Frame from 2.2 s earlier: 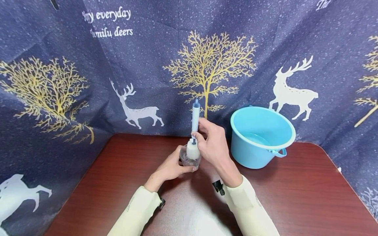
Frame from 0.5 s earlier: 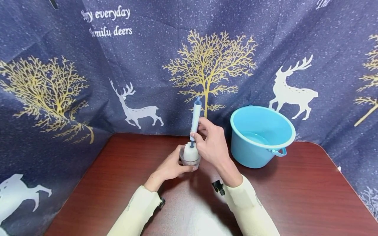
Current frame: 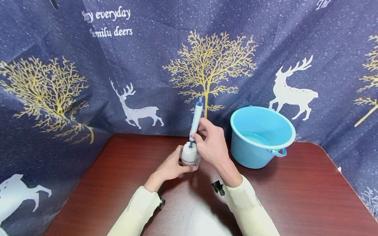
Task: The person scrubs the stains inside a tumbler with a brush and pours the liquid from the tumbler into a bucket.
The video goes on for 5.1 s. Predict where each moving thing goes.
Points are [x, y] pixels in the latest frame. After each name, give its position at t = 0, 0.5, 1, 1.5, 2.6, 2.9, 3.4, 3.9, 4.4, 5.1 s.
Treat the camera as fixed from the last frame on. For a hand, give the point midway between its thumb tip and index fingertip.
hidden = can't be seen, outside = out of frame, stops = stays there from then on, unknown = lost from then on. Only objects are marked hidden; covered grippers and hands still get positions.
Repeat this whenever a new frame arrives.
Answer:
blue-handled cup brush with white sponge head: [194, 129] [194, 129] [193, 129] [194, 129] [196, 129] [196, 129] [194, 131] [192, 134] stops
right hand: [191, 131] [191, 131] [191, 131] [192, 130] [194, 130] [193, 131] [191, 134] [191, 137] stops

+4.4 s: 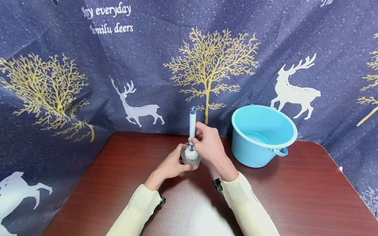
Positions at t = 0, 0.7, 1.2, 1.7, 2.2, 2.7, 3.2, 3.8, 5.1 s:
blue-handled cup brush with white sponge head: [192, 134] [191, 135] [192, 133] [194, 130] [196, 126] [195, 127] stops
right hand: [191, 137] [190, 138] [190, 137] [191, 133] [192, 127] [192, 125] [191, 125] [192, 126] [190, 131]

